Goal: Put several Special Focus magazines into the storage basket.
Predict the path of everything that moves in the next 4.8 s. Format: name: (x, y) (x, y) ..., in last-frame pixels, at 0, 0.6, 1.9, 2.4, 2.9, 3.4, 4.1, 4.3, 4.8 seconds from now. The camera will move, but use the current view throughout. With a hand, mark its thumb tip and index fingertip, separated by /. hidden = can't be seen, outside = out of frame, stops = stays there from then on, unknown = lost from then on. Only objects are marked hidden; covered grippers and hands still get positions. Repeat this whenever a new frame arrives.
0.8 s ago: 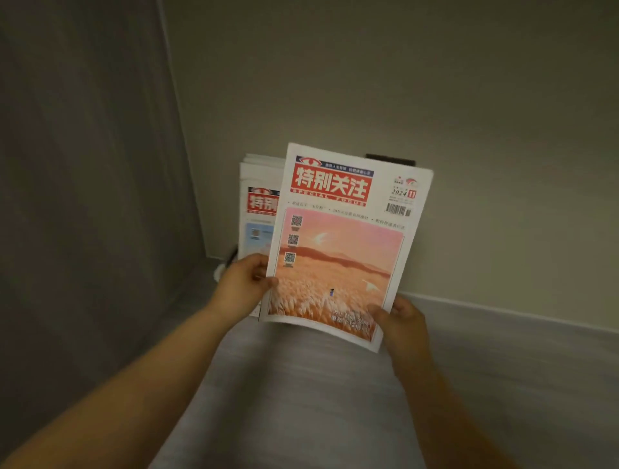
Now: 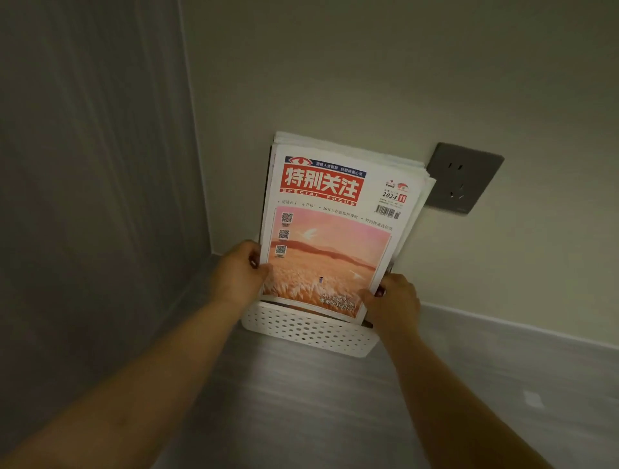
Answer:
pink-covered Special Focus magazine: (334, 232) (328, 249) (325, 250) (307, 292) outside outside outside outside outside
white perforated storage basket: (309, 327) (309, 327) (316, 321) (323, 421) outside outside outside outside outside
stack of magazines: (343, 213) (343, 213) (342, 210) (338, 253) hidden hidden hidden hidden hidden
left hand: (270, 263)/(265, 256) (300, 246)/(291, 213) (272, 270)/(272, 265) (240, 325)/(236, 323) outside outside outside outside unknown
right hand: (360, 287)/(369, 280) (362, 267)/(385, 241) (360, 293)/(370, 282) (356, 330)/(358, 313) outside/(309, 438) outside (124, 462)/(103, 407) outside/(218, 397) outside

